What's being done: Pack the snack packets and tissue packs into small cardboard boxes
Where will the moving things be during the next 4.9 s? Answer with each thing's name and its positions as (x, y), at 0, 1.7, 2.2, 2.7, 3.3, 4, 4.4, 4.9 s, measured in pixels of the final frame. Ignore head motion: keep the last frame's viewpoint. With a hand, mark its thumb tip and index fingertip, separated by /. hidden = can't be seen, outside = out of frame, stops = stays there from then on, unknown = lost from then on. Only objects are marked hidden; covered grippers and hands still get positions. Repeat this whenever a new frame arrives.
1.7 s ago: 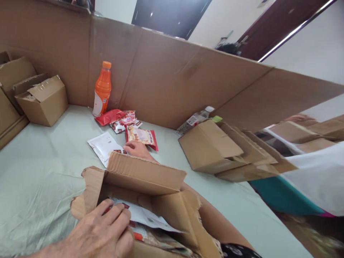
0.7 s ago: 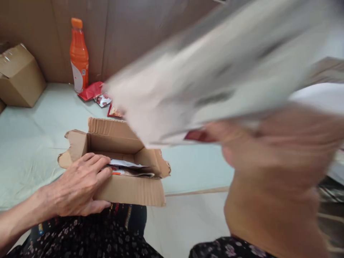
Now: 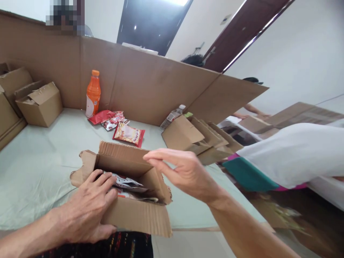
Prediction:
cardboard box with torn flaps and clear tape: (126, 190) (123, 162) (123, 170) (122, 177) (118, 180) (118, 177) (132, 183) (126, 174)
left hand: (113, 227)/(113, 201) (108, 188)/(107, 190) unknown

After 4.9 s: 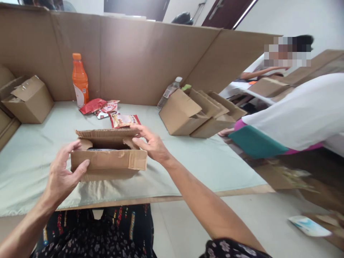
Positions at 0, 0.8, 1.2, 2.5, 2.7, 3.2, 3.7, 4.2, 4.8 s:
cardboard box with torn flaps and clear tape: (109, 156) (107, 162) (58, 155) hidden hidden (25, 127) stops
small taped cardboard box: (180, 113) (180, 113) (180, 113) (180, 113) (180, 107) (177, 149) (115, 167) (116, 163) (117, 165)
left hand: (86, 159)/(81, 142) (89, 185)/(96, 159) (36, 170)/(38, 159) (108, 171)/(113, 156) (116, 175)/(120, 160) (113, 172)/(111, 148) (85, 185)/(97, 169) (83, 178)/(94, 180) (80, 177)/(94, 177)
right hand: (133, 139)/(128, 129) (140, 164)/(130, 155) (101, 141)/(97, 134) (180, 103)/(195, 90) (191, 105)/(189, 106) (192, 164)/(193, 168) (159, 173)/(136, 173) (132, 170)/(133, 176) (160, 142)/(154, 144)

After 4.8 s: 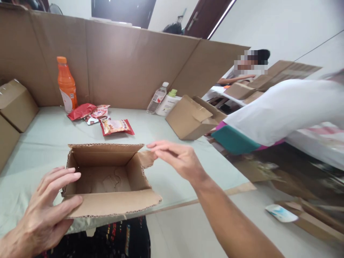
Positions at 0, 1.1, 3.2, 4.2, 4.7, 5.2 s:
small taped cardboard box: (107, 179) (112, 175) (117, 173) (115, 169) (110, 168) (108, 170)
red-edged cream snack packet: (117, 127) (117, 164) (113, 178) (113, 178) (113, 178) hidden
pink and red snack packet: (100, 111) (100, 111) (158, 115) (108, 166) (108, 166) hidden
left hand: (65, 200)/(81, 200) (71, 195)/(83, 195) (79, 188)/(87, 188) (83, 190)/(81, 172) (82, 183)/(87, 175) (84, 173)/(81, 151)
right hand: (152, 152)/(146, 153) (132, 162)/(129, 168) (191, 104)/(166, 103) (149, 147)/(146, 135) (144, 164)/(136, 166) (137, 182)/(127, 165)

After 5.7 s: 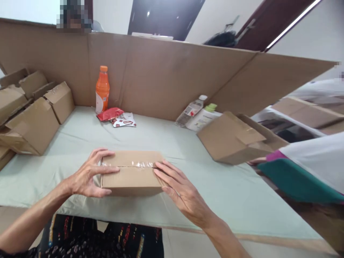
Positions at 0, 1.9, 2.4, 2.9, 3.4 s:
small taped cardboard box: (132, 173) (77, 108) stops
small open cardboard box: (232, 139) (240, 131) (188, 157) (141, 164) (139, 166)
left hand: (110, 192)/(120, 172) (98, 141)/(95, 136) (98, 146)/(93, 135) (103, 166)/(110, 135) (101, 175)/(110, 179)
right hand: (163, 184)/(153, 170) (255, 127)/(254, 130) (192, 162)/(188, 163) (159, 195)/(154, 189) (170, 192)/(166, 199)

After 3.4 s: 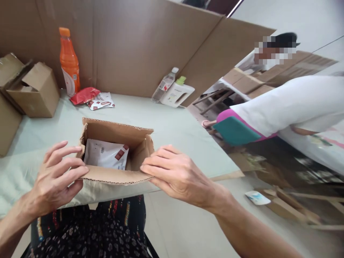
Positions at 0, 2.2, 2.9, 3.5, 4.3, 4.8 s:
small open cardboard box: (116, 152) (89, 144) (88, 147) (93, 149) (96, 147) (98, 152)
red snack bag: (84, 95) (109, 40) (86, 138) (97, 136) (99, 145) (96, 131)
left hand: (78, 170)/(88, 172) (70, 170)/(73, 157) (69, 169)/(72, 160) (70, 174)/(76, 159) (72, 173)/(82, 160) (71, 174)/(84, 167)
right hand: (147, 170)/(143, 177) (123, 63)/(118, 65) (105, 132)/(111, 139) (119, 128)/(123, 136) (108, 143)/(111, 144) (111, 130)/(118, 137)

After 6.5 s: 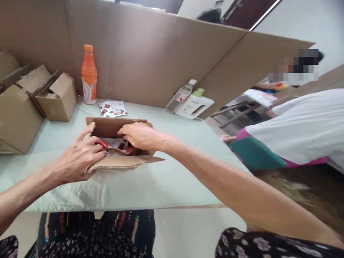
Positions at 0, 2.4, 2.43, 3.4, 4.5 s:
red snack bag: (116, 148) (125, 148) (125, 148) (125, 148) hidden
white Super Meal pouch: (112, 109) (109, 107) (109, 107) hidden (108, 143)

